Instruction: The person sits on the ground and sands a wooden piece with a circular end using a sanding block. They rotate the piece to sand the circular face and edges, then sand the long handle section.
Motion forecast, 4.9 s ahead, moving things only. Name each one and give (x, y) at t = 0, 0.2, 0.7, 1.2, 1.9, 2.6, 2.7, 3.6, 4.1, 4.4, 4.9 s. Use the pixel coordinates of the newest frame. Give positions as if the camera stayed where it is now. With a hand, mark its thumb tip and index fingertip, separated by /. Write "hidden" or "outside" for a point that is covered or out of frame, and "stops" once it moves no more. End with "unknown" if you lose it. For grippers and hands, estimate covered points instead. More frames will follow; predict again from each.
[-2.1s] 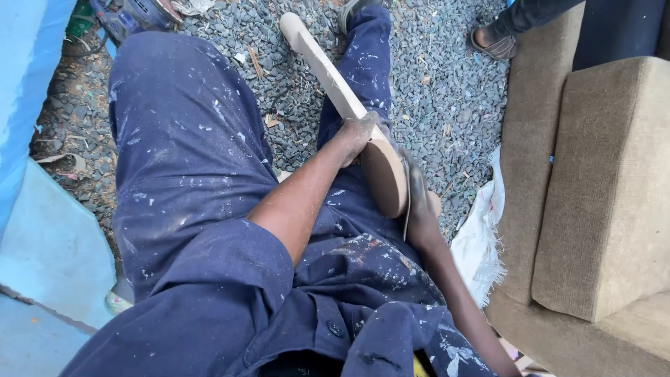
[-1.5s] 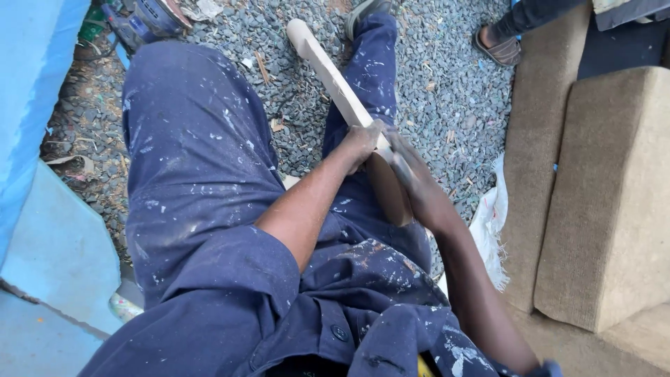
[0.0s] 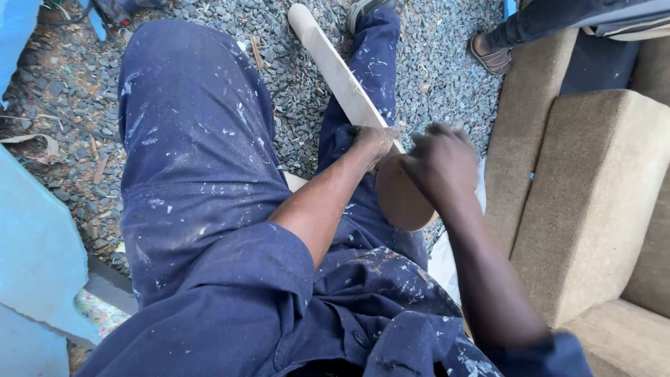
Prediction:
gray sanding pad: hidden hidden (389, 132) (395, 143) (378, 133) (397, 159) (418, 186) (387, 150) (391, 160) (394, 167) (399, 180)
left hand: (411, 131)/(376, 136) (396, 131)/(354, 137) (405, 134)/(368, 136) (397, 134)/(362, 134) (395, 130)/(374, 136) (389, 131)/(367, 138) (389, 131)/(366, 138) (394, 130)/(381, 143) (410, 124)/(383, 136) (410, 129)/(384, 143) (389, 130)/(368, 139)
right hand: (404, 158)/(413, 154) (406, 161)/(411, 138) (380, 139)/(388, 133) (376, 150)/(402, 118) (372, 148)/(385, 107) (397, 173)/(404, 140) (421, 202)/(420, 162) (404, 164)/(391, 158) (400, 158)/(399, 161) (383, 154)/(391, 159) (401, 192)/(399, 160)

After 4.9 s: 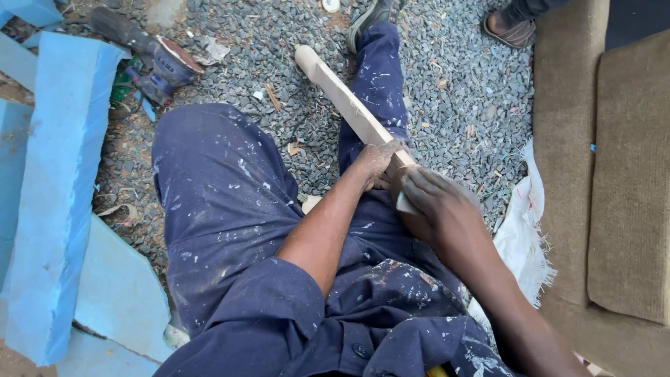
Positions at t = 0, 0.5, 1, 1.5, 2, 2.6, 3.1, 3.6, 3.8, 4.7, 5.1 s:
gray sanding pad: (406, 202) (404, 187) (424, 181) (463, 227) (462, 227) (443, 169) (440, 163) (459, 193) (427, 159) (436, 190) (436, 221)
left hand: (402, 143)/(386, 153) (399, 142)/(381, 149) (399, 140)/(381, 148) (412, 145)/(384, 148) (425, 161)/(431, 152) (413, 132)/(423, 150) (420, 122)/(427, 135) (423, 152)/(424, 151) (422, 150)/(427, 146) (421, 135)/(414, 154) (422, 141)/(425, 148)
right hand: (410, 215)/(403, 182) (416, 198)/(403, 166) (419, 190)/(410, 168) (460, 236)/(460, 206) (473, 209)/(460, 183) (430, 179)/(440, 175) (430, 168)/(437, 143) (447, 186)/(458, 167) (424, 145)/(434, 134) (434, 171)/(447, 158) (449, 202)/(452, 179)

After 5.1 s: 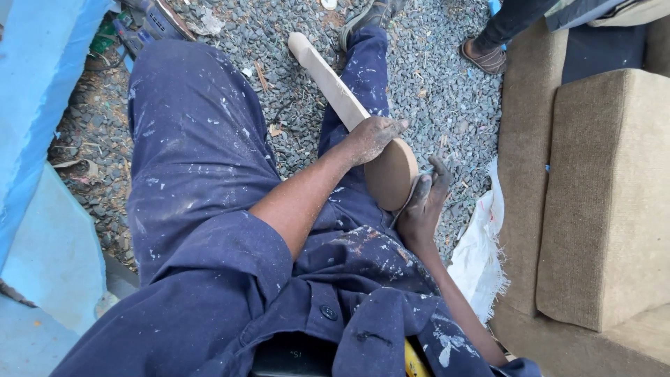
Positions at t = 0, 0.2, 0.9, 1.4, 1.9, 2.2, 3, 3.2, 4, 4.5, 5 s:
wooden piece with round disc end: (354, 113) (352, 112) (355, 112) (356, 107) (376, 97) (373, 108) (379, 105) (378, 105) (367, 108) (354, 110) (354, 114)
gray sanding pad: (410, 197) (427, 146) (428, 151) (420, 188) (434, 195) (435, 196) (433, 196) (432, 198) (412, 185) (408, 183) (403, 189)
left hand: (405, 125)/(405, 135) (406, 121)/(404, 129) (402, 115)/(395, 138) (400, 120)/(397, 133) (407, 148)/(391, 130) (378, 146)/(362, 130) (389, 144)/(378, 140) (390, 139)/(376, 138) (378, 127)/(365, 136) (393, 130)/(371, 135) (394, 134)/(370, 139)
right hand: (426, 176)/(430, 159) (437, 126)/(443, 119) (422, 140)/(449, 123) (423, 175)/(445, 157) (453, 167)/(449, 155) (444, 171)/(445, 158) (442, 170)/(443, 160) (440, 173)/(442, 161) (387, 197)/(420, 158) (404, 207)/(422, 167) (392, 211)/(419, 169)

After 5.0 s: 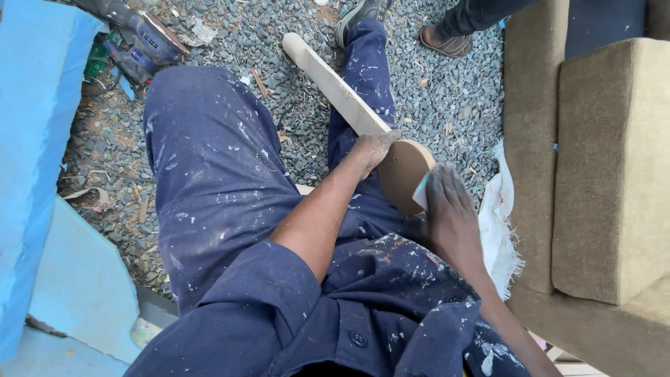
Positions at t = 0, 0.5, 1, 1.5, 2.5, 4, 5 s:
gray sanding pad: (422, 193) (417, 164) (395, 151) (416, 165) (434, 192) (436, 154) (436, 213)
right hand: (412, 215)/(436, 171) (435, 168)/(410, 155) (408, 152)/(386, 142) (431, 182)/(423, 142) (420, 215)/(425, 180) (424, 150)/(444, 112) (423, 214)/(462, 164)

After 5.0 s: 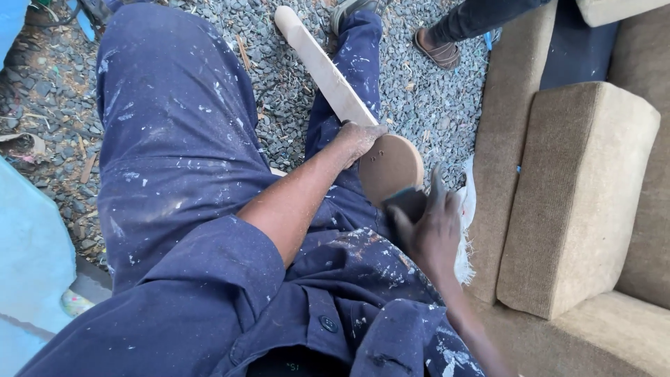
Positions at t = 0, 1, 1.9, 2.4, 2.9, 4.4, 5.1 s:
wooden piece with round disc end: (352, 109) (356, 106) (362, 104) (355, 90) (359, 91) (352, 96) (348, 93)
gray sanding pad: (405, 209) (430, 170) (428, 154) (424, 184) (431, 164) (397, 123) (381, 120)
left hand: (377, 126)/(363, 131) (379, 137)/(359, 124) (378, 147)/(362, 156) (378, 117)/(388, 118) (402, 123)/(410, 113) (386, 133)/(400, 131) (373, 125)/(386, 121)
right hand: (392, 209)/(438, 165) (409, 164)/(451, 139) (416, 144)/(444, 131) (410, 169)/(437, 144) (439, 146)/(457, 131) (408, 144)/(414, 139) (392, 146)/(406, 134)

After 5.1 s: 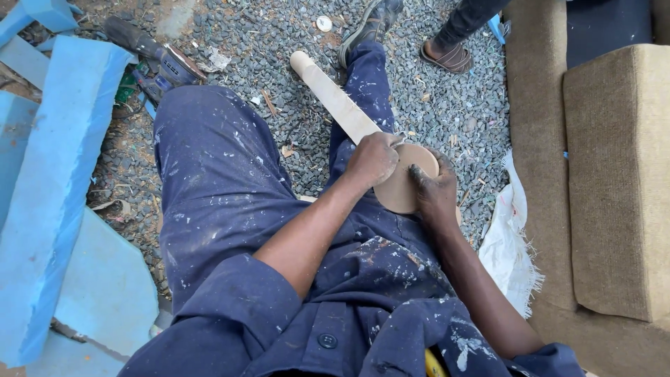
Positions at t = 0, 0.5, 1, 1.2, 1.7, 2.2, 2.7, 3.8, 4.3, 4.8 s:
gray sanding pad: (397, 142) (411, 142) (391, 144) (411, 139) (390, 133) (400, 150) (396, 148) (398, 140) (395, 145) (394, 138)
left hand: (389, 149)/(402, 142) (392, 157)/(412, 144) (383, 153)/(396, 143) (396, 150)/(415, 136) (391, 138)/(395, 132) (381, 182)/(403, 138) (403, 145)/(399, 138) (381, 151)/(393, 145) (375, 153)/(383, 159) (386, 151)/(394, 148)
right hand: (410, 166)/(423, 151) (410, 167)/(421, 151) (407, 169)/(421, 151) (404, 171)/(421, 150) (405, 171)/(421, 147) (410, 168)/(425, 149) (408, 171)/(423, 150) (400, 174)/(416, 152) stops

